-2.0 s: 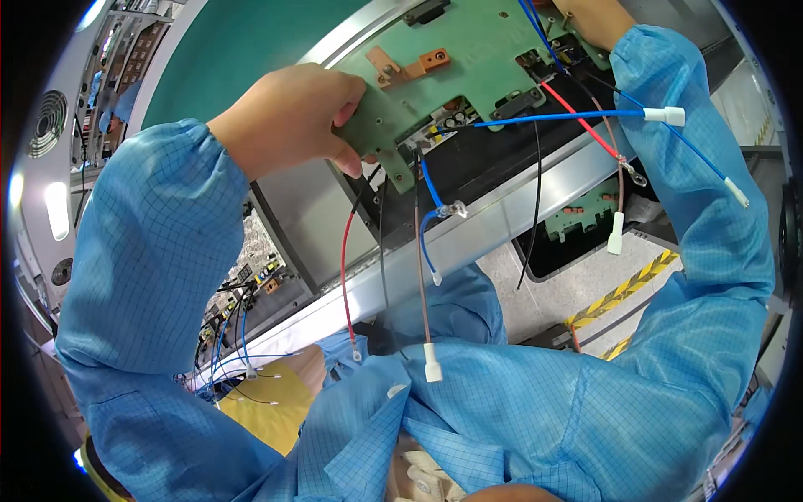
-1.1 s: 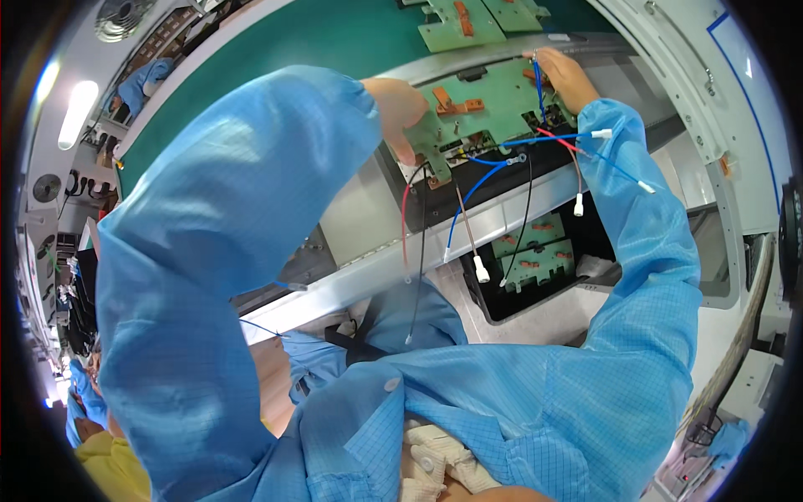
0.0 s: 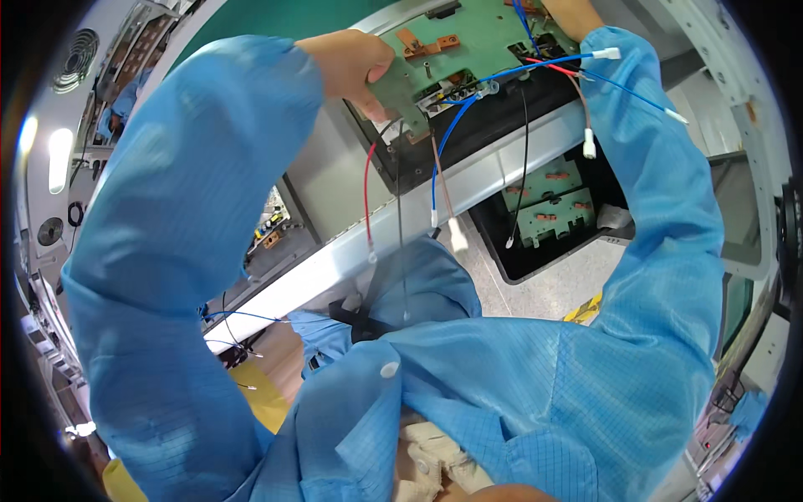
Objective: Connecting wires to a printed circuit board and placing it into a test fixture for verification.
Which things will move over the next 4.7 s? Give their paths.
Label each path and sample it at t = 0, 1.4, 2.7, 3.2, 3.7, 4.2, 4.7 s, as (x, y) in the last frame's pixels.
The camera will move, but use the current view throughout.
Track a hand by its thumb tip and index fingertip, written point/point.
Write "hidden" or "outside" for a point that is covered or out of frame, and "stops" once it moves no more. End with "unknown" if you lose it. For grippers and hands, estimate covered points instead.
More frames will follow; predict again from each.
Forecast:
green fixture plate with circuit board: (470, 60) (539, 50) stops
bunch of blue, red, brown and black wires: (560, 69) (581, 29) (588, 21) (577, 23) (576, 23) (578, 24) (593, 17)
bunch of red, black, brown and blue wires: (433, 151) (445, 133) stops
left hand: (381, 117)/(367, 75) (538, 28)/(549, 19) (558, 29)/(562, 19) (521, 61)/(536, 51) (558, 61)/(555, 53) (555, 37)/(543, 35) (620, 26)/(600, 6)
right hand: outside (567, 33)/(569, 34) (562, 32)/(565, 39) (555, 26)/(561, 32) (555, 36)/(564, 39) (568, 29)/(570, 33) (570, 34)/(578, 40)

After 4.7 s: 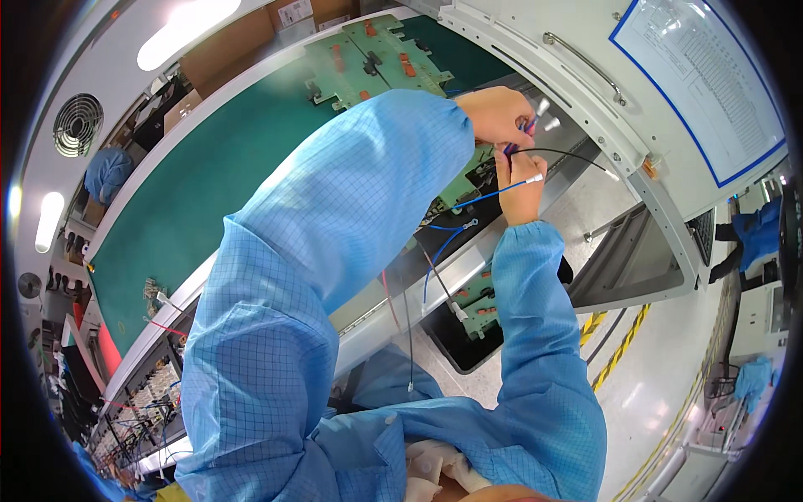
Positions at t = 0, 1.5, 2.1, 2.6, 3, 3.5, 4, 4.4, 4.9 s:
bunch of blue, red, brown and black wires: (517, 141) (492, 128) (497, 125) (500, 124) (503, 122) (506, 124) (508, 125) (511, 140) (511, 140)
bunch of red, black, brown and blue wires: (427, 251) (427, 251) (427, 251) (427, 251) (427, 251) (427, 251) (427, 251) (427, 251) (454, 271)
left hand: (535, 148)/(522, 132) (494, 130)/(479, 116) (490, 131)/(476, 124) (505, 133)/(509, 128) (482, 94)/(478, 94) (498, 101)/(499, 100) (500, 106)/(488, 105) (464, 108)/(464, 96) (403, 268)/(439, 223)
right hand: (501, 156)/(507, 158) (507, 147)/(510, 151) (507, 141)/(508, 143) (512, 137)/(513, 142) (551, 160)/(550, 153) (550, 162)/(547, 150) (549, 161)/(546, 150) (550, 167)/(548, 158) (477, 270)/(481, 235)

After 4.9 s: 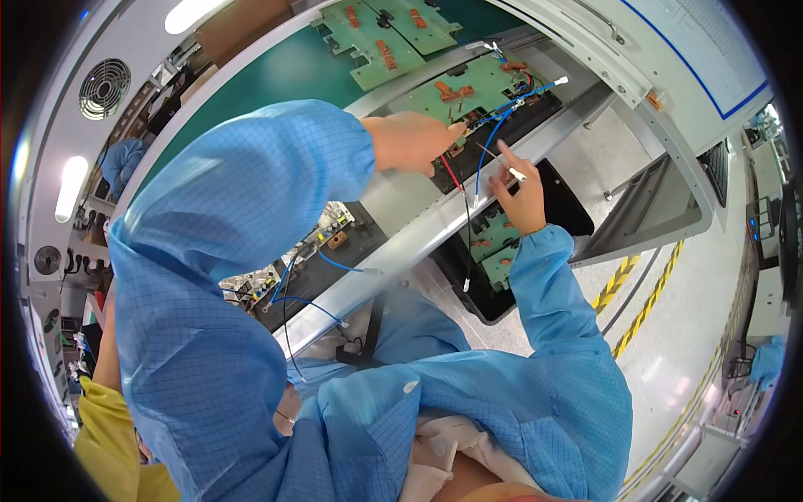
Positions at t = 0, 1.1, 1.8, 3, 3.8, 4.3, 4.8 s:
bunch of red, black, brown and blue wires: (474, 153) (476, 98) (488, 95) (495, 78) (486, 89) (491, 89) (496, 88)
left hand: (426, 172)/(458, 132) (463, 105)/(452, 103) (468, 105)/(463, 100) (508, 71)/(486, 73) (481, 80)/(455, 69) (478, 76)/(475, 73) (481, 64)/(486, 62)
right hand: (499, 180)/(499, 144) (477, 103)/(479, 108) (478, 108)/(477, 113) (483, 89)/(490, 99) (490, 99)/(499, 102) (485, 86)/(490, 89) (504, 90)/(509, 96)

